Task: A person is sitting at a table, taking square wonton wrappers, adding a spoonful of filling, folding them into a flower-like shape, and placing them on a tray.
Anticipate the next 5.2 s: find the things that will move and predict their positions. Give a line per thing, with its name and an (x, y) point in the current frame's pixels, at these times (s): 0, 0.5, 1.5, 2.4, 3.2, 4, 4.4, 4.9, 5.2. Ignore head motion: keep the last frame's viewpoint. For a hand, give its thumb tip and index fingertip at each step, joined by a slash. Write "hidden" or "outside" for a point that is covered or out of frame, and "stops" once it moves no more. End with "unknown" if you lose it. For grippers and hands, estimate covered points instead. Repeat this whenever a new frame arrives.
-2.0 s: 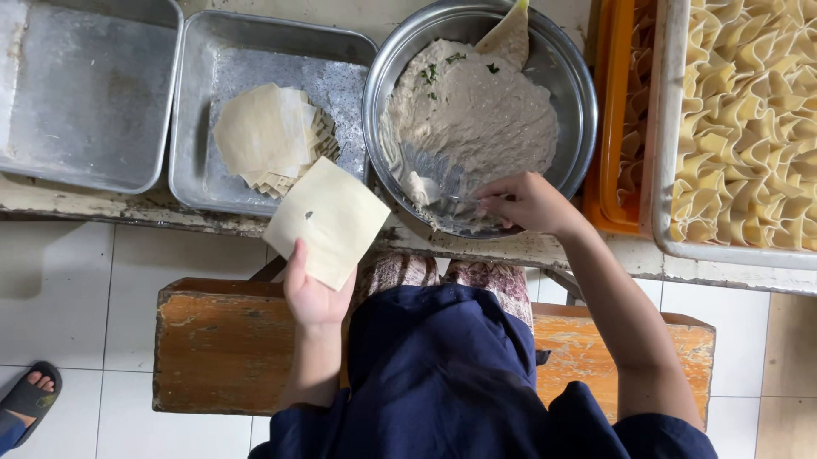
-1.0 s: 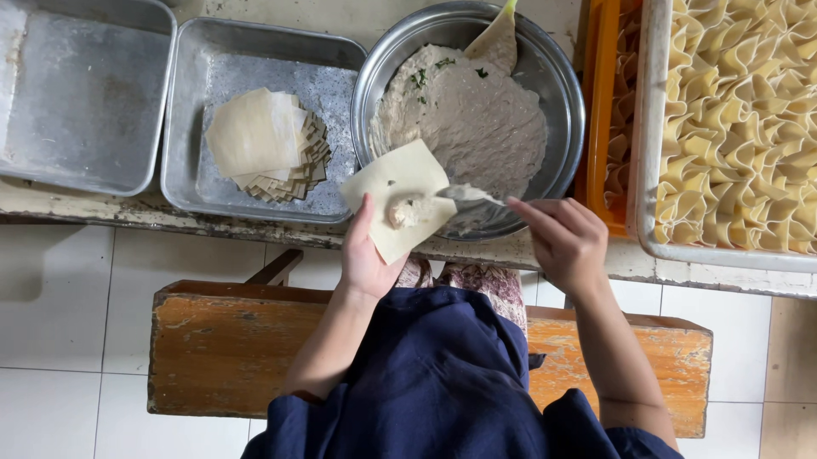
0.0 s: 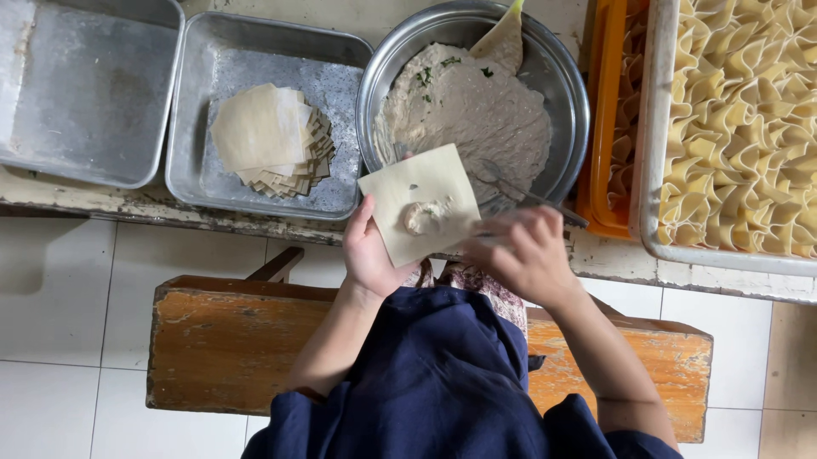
square wonton wrapper: (420, 205) (438, 221) (472, 223) (483, 235) (478, 227) (490, 220) (511, 235) (525, 233) (526, 228)
left hand: (370, 190)/(410, 157) (433, 253)/(451, 197) (461, 244)/(466, 230) (473, 242)/(466, 217) (463, 248)/(467, 224) (464, 238)/(467, 213) (474, 235)/(489, 238) (484, 227)/(503, 210) (485, 229)/(503, 210)
right hand: (466, 250)/(468, 241) (464, 198)/(473, 198) (481, 220)/(483, 223) (478, 236)/(487, 232) (489, 238)/(474, 227) (494, 243)/(475, 220) (527, 250)/(502, 212) (527, 242)/(511, 236) (529, 240)/(532, 237)

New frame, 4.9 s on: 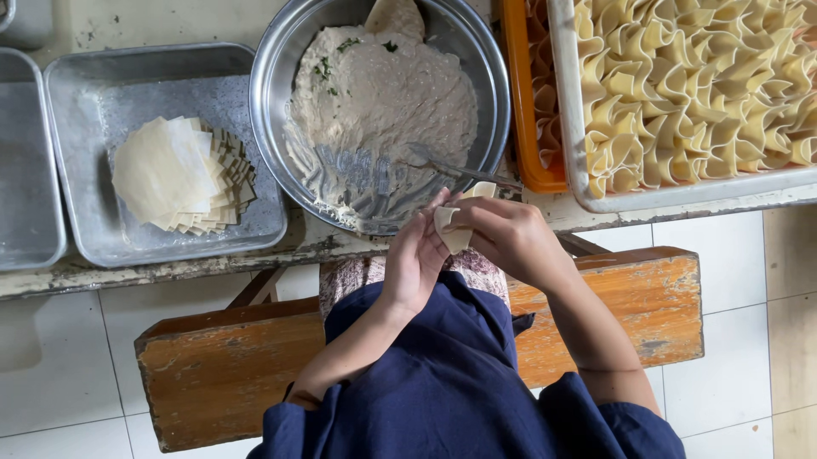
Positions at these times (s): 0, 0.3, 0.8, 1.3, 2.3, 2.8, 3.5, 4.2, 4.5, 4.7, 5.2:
square wonton wrapper: (457, 219) (460, 212) (473, 216) (477, 215) outside outside outside outside hidden hidden hidden
left hand: (423, 217)/(443, 192) (426, 218)/(444, 191) (448, 223)/(456, 202) (433, 213)/(459, 192) (647, 58)/(664, 32) (770, 15)/(743, 14) outside/(720, 6) outside (508, 51)/(543, 1) (266, 114)/(258, 124) (207, 188)/(153, 168)
right hand: (467, 224)/(446, 224) (472, 219)/(472, 218) (474, 228)/(461, 226) (471, 226)/(469, 231) outside outside outside outside outside (753, 282)/(760, 271) (480, 288)/(472, 263)

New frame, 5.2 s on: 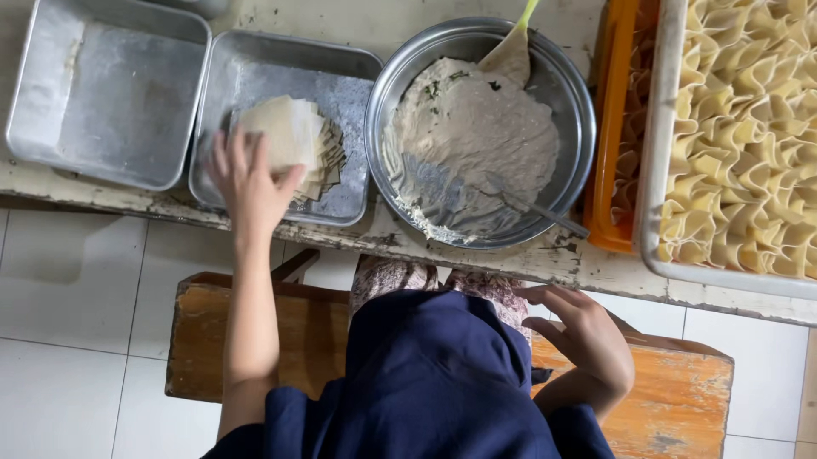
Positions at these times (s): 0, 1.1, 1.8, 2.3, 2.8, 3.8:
metal spoon: (536, 208) (536, 208) (514, 200) (494, 213) (485, 226) (534, 211)
square wonton wrapper: (271, 131) (441, 318) (291, 242) (314, 234) (437, 219) (458, 232)
left hand: (302, 166)/(266, 137) (399, 250)/(474, 262) (238, 251)/(263, 216) (272, 239)/(289, 209) (398, 205)/(424, 192) (411, 220)/(452, 202)
right hand: (524, 323)/(522, 297) (450, 297)/(448, 283) (532, 202)/(530, 206) (519, 215)/(511, 214) (502, 231)/(495, 225) (475, 274)/(475, 271)

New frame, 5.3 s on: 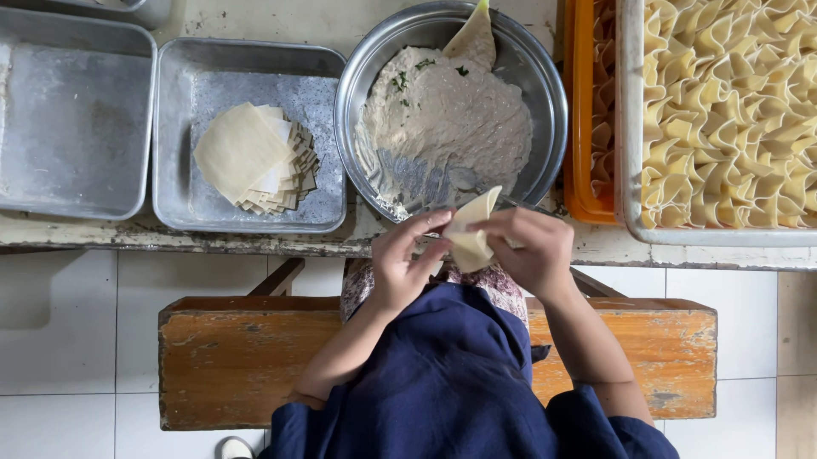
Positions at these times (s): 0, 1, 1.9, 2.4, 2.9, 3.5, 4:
square wonton wrapper: (471, 231) (475, 242) (520, 247) (529, 248) (588, 282) (767, 324) (779, 304)
left hand: (447, 242)/(446, 220) (474, 275)/(456, 211) (498, 255)/(503, 227) (507, 244)/(520, 224) (551, 268)/(560, 223) (604, 103)/(613, 77) (705, 81)/(741, 54)
right hand: (485, 227)/(474, 226) (477, 238)/(476, 223) (527, 277)/(532, 242) (533, 269)/(520, 267) (571, 292)/(564, 286) (722, 311)/(749, 313) (736, 294)/(764, 293)

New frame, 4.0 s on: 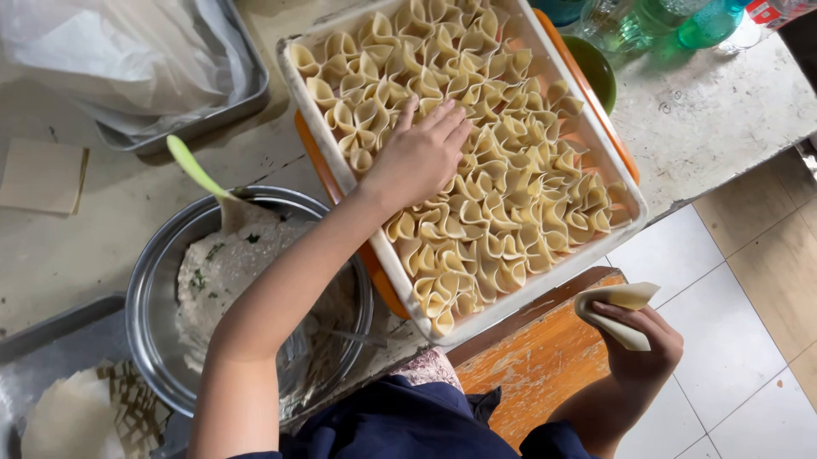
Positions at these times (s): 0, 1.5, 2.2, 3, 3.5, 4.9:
square wonton wrapper: (617, 312) (458, 84) hidden hidden hidden hidden
square wonton wrapper: (61, 418) (61, 418) (61, 418) (75, 419) (62, 416) outside
left hand: (458, 157)/(473, 123) (452, 100)/(443, 98) (266, 256)/(273, 220) (138, 413)/(88, 410) (85, 413)/(92, 407) outside
right hand: (584, 316)/(602, 307) (469, 92)/(456, 97) (625, 196)/(640, 199) (414, 436)/(401, 416) (416, 427)/(403, 405) (267, 290)/(269, 293)

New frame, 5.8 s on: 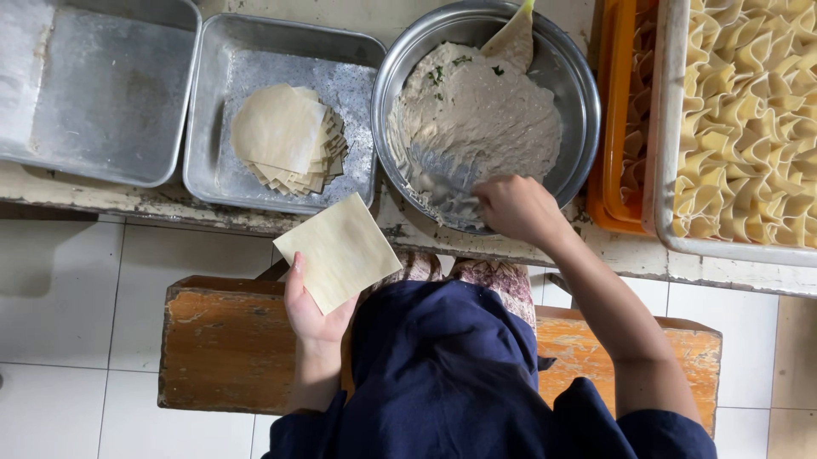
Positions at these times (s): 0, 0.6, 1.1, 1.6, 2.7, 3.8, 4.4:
metal spoon: (467, 199) (475, 211) (511, 218) (541, 197) stops
square wonton wrapper: (337, 252) (383, 218) (413, 212) (433, 212) (452, 217) (491, 234) (465, 240)
left hand: (300, 253)/(316, 221) (345, 213)/(361, 185) (371, 200)/(395, 180) (384, 192)/(417, 161) (441, 221)/(434, 209) (477, 261)/(459, 211) (460, 235)/(458, 214)
right hand: (484, 206)/(480, 209) (499, 216)/(475, 215) (535, 225)/(521, 218) (497, 248)/(500, 224) (481, 221)/(484, 222) (483, 211)/(490, 207) (466, 292)/(472, 225)

